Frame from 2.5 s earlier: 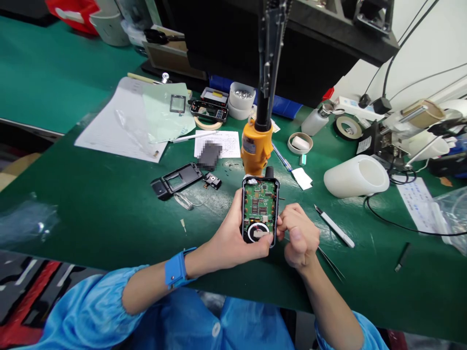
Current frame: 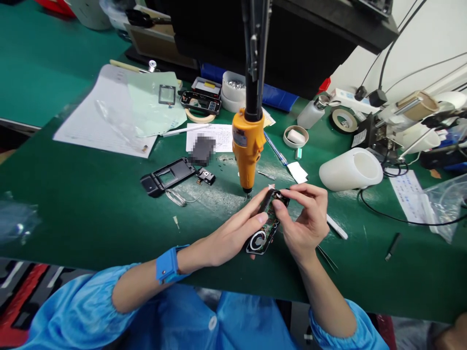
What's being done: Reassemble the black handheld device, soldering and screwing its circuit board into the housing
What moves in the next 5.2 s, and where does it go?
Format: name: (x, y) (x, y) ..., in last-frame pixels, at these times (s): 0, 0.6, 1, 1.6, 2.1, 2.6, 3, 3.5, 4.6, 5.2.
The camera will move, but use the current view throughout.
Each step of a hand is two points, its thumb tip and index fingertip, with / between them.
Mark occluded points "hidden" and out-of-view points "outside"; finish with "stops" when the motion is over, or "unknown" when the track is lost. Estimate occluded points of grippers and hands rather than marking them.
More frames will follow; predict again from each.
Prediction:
open black handheld device with green circuit board: (266, 223) (270, 234) (265, 234) (256, 228) (256, 229) (253, 230) (251, 224) (250, 222) (247, 197) (250, 201)
metal tweezers: (326, 258) (320, 251) (351, 233) (298, 208) (279, 218) (276, 218) (272, 213) (278, 205) (264, 217) (264, 222)
left hand: (272, 212)/(273, 185) (270, 222)/(273, 190) (266, 221)/(273, 194) (262, 206)/(265, 188) (261, 211)/(268, 199) (259, 206)/(266, 203) (254, 199)/(261, 198) (247, 191)/(259, 194) (250, 193)/(251, 181) (253, 198)/(256, 189)
right hand: (276, 197)/(281, 190) (318, 252)/(317, 250) (348, 227)/(366, 227) (285, 204)/(283, 201) (265, 210)/(262, 208) (263, 210)/(262, 210) (282, 212)/(263, 208) (281, 201)/(273, 203) (260, 211)/(261, 215) (259, 213)/(256, 219)

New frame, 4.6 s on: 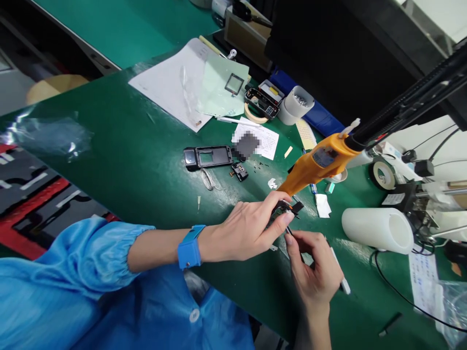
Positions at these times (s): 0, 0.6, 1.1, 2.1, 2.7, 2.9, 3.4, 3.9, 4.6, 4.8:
open black handheld device with green circuit board: (281, 214) (280, 218) (280, 221) (281, 230) (282, 231) (281, 232) (282, 231) (284, 231) (285, 236) (284, 236)
metal tweezers: (296, 242) (294, 248) (294, 249) (295, 237) (296, 236) (297, 236) (323, 256) (331, 252) stops
left hand: (288, 213)/(288, 201) (288, 218)/(288, 209) (287, 219)/(288, 212) (287, 223)/(292, 218) (285, 221)/(292, 218) (284, 218)/(292, 217) (285, 216)/(293, 215) (286, 218)/(294, 220) stops
right hand: (288, 233)/(288, 238) (284, 234)/(282, 239) (284, 234)/(283, 235) (296, 236)/(289, 238) (298, 237)/(292, 236) (299, 237)/(295, 242) (318, 246)/(322, 251) (326, 253)/(331, 250) (330, 250)/(334, 248) (330, 251)/(334, 249)

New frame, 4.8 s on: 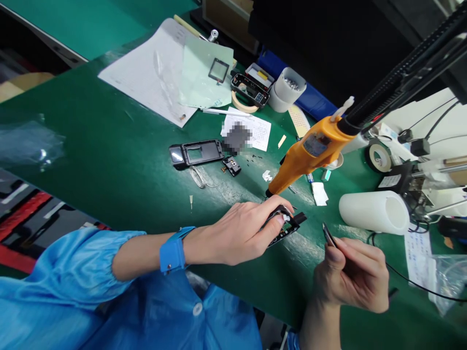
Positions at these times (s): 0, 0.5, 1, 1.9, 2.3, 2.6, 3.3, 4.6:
open black handheld device with green circuit board: (281, 229) (280, 232) (277, 239) (272, 244) (270, 245) (269, 244) (279, 250) (279, 259)
metal tweezers: (331, 240) (331, 239) (331, 242) (336, 223) (334, 216) (313, 213) (324, 226) (326, 225)
left hand: (282, 214)/(291, 215) (283, 215)/(292, 216) (284, 216)/(294, 217) (286, 215)/(298, 222) (288, 213)/(294, 224) (289, 223)/(293, 213) (288, 276)/(289, 197) (290, 265)/(294, 209)
right hand: (328, 242)/(332, 239) (329, 242)/(333, 239) (329, 242)/(331, 240) (335, 223)/(335, 214) (334, 220)/(327, 215) (315, 210)/(312, 220) (282, 227)/(274, 225) (318, 217)/(318, 213)

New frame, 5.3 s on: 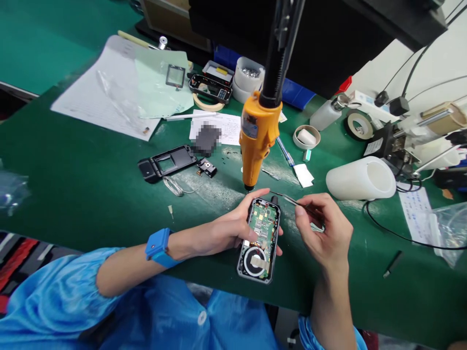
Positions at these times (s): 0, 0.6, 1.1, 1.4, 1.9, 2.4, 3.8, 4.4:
open black handheld device with green circuit board: (260, 239) (260, 237) (258, 235) (254, 237) (253, 236) (253, 237) (255, 230) (254, 231)
metal tweezers: (299, 208) (280, 210) (279, 212) (277, 212) (278, 211) (278, 211) (277, 215) (282, 217)
left hand: (261, 240)/(270, 190) (260, 242)/(267, 190) (267, 229)/(265, 191) (270, 226)/(269, 195) (266, 221)/(270, 198) stops
right hand: (296, 204)/(296, 205) (276, 209)/(279, 213) (275, 211)/(278, 215) (274, 211)/(278, 216) (274, 210)/(280, 216) (275, 210)/(279, 217) (270, 210)/(272, 213) (268, 208)/(272, 216)

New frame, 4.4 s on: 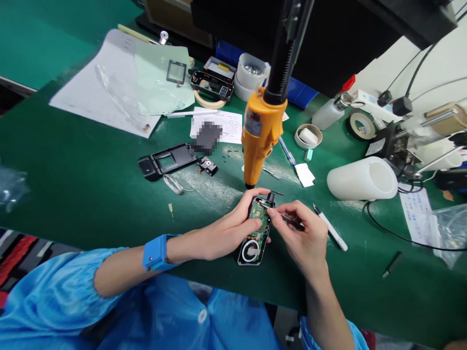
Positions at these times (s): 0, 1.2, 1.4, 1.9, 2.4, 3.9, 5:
open black handheld device with green circuit board: (255, 230) (249, 231) (249, 230) (248, 231) (246, 234) (246, 240) (246, 225)
left hand: (268, 220)/(269, 194) (263, 207)/(270, 206) (262, 208)/(269, 206) (264, 208)/(268, 209) (265, 209)/(267, 212) (259, 230)/(268, 199) (264, 203)/(262, 206)
right hand: (270, 207)/(274, 215) (272, 211)/(280, 223) (271, 212)/(279, 223) (270, 214)/(281, 227) (269, 215)/(282, 228) (265, 213)/(262, 211) (277, 211)/(273, 216)

